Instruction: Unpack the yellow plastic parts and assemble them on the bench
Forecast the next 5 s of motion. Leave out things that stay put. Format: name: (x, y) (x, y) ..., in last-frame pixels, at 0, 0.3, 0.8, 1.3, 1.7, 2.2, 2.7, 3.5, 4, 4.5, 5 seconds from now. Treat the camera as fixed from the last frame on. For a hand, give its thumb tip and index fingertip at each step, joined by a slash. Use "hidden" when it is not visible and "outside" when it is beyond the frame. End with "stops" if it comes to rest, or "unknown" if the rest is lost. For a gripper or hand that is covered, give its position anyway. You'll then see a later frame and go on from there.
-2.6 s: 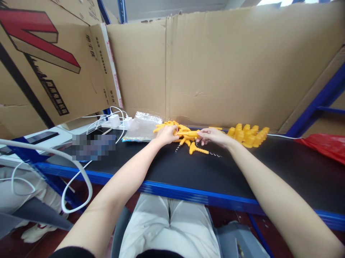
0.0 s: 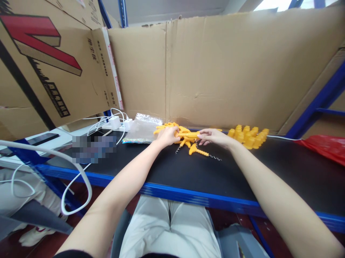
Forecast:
yellow T-handle corkscrew: (183, 134) (183, 134) (182, 135) (182, 134) (199, 120) (215, 123) (216, 129) stops
yellow plastic corkscrew sleeve: (194, 135) (194, 135) (194, 135) (194, 134) (211, 123) (222, 128) (222, 133) stops
left hand: (179, 138)/(179, 134) (179, 138)/(179, 134) (178, 138)/(178, 134) (179, 137)/(178, 133) (180, 134)/(178, 121) (180, 135)/(180, 125) (179, 136)/(181, 126) (193, 144)/(195, 143) (194, 151)/(195, 151) (194, 151)/(195, 150) (197, 148)/(193, 147)
right hand: (196, 136)/(195, 136) (196, 136)/(195, 137) (196, 138)/(194, 134) (196, 137)/(195, 134) (208, 127)/(211, 121) (221, 130)/(220, 125) (217, 137)/(216, 133) (206, 138)/(199, 138) (200, 139)/(200, 139) (206, 141)/(207, 139) (209, 132)/(207, 132)

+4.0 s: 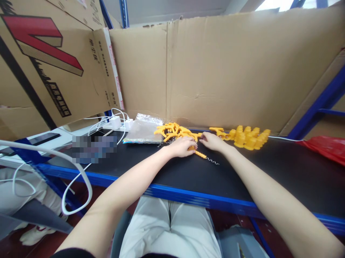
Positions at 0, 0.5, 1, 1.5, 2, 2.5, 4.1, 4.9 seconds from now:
yellow T-handle corkscrew: hidden (206, 136) (205, 136) (193, 128) (186, 131) (185, 131) (185, 134) (185, 135)
left hand: (194, 151)/(196, 151) (195, 151)/(196, 150) (198, 149)/(194, 147) (188, 138)/(191, 126) (183, 135)/(184, 130) (181, 135)/(180, 131) (182, 137)/(182, 134) (182, 138)/(181, 134)
right hand: (201, 140)/(201, 140) (207, 142)/(208, 139) (210, 133)/(208, 132) (197, 130)/(194, 131) (193, 132)/(192, 135) (213, 127)/(211, 126) (205, 143)/(209, 140) (208, 142)/(206, 136)

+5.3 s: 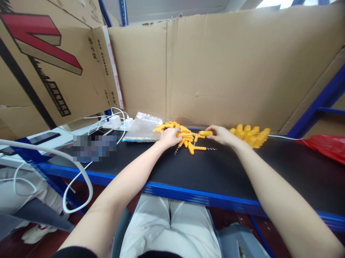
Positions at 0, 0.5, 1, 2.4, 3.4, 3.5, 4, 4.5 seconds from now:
yellow plastic corkscrew sleeve: (206, 133) (203, 134) (198, 134) stops
right hand: (208, 137)/(206, 132) (204, 138)/(203, 134) (199, 133)/(197, 132) (198, 137)/(200, 133) (199, 134)/(200, 137) (200, 131)/(201, 139) (199, 128)/(201, 140) (199, 132)/(200, 136)

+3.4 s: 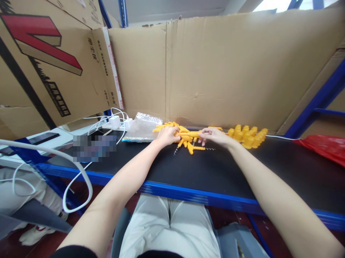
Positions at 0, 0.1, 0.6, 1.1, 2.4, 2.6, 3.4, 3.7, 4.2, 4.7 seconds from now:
yellow T-handle corkscrew: (183, 134) (183, 134) (184, 134) (184, 133) (182, 132) (182, 133) (210, 125) (210, 127) (208, 128) (208, 128)
yellow plastic corkscrew sleeve: (195, 134) (196, 134) (196, 135) (195, 133) (194, 133) (194, 133) (217, 129) (214, 132) (215, 132) (208, 134)
right hand: (198, 134)/(199, 137) (199, 131)/(200, 139) (198, 128)/(200, 140) (198, 132)/(199, 136) (196, 130)/(195, 137) (195, 135)/(195, 132) (217, 132)/(215, 127) (215, 136)/(211, 130) (215, 138)/(215, 129) (215, 138)/(214, 131)

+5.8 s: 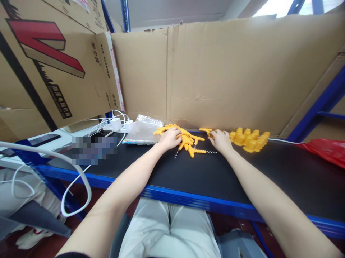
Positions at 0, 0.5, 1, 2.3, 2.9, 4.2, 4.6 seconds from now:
yellow T-handle corkscrew: (197, 151) (197, 151) (197, 151) (199, 152) (200, 153) (196, 152) (185, 139)
yellow plastic corkscrew sleeve: hidden hidden hidden (228, 146) (214, 144) (207, 142) (205, 139)
left hand: (180, 136)/(182, 135) (180, 137)/(182, 136) (182, 140)/(185, 137) (199, 157)/(194, 153) (202, 155)/(195, 156) (190, 155)/(191, 150) (182, 144)/(181, 138)
right hand: (210, 137)/(209, 134) (211, 139)/(213, 135) (225, 134)/(228, 129) (223, 136)/(225, 137) (213, 139)/(215, 140) (210, 147)/(209, 142) (206, 144)/(204, 140)

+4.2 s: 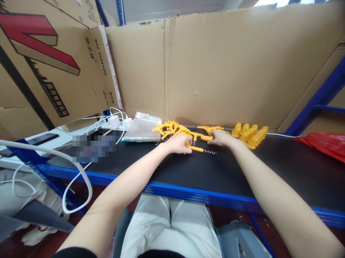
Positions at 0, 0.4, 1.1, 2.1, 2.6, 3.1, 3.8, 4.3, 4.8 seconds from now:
yellow T-handle corkscrew: (195, 148) (184, 135) (182, 133) stops
yellow plastic corkscrew sleeve: (206, 138) (204, 135) (202, 134) (195, 133) stops
left hand: (189, 151)/(190, 147) (181, 140)/(180, 135) (177, 138)/(175, 134) stops
right hand: (209, 143)/(208, 138) (205, 140)/(203, 136) (203, 138)/(201, 135) (195, 138)/(193, 129) (195, 134)/(195, 132) (197, 127)/(197, 137) (197, 132)/(195, 133) (198, 133)/(198, 136) (196, 130)/(198, 138)

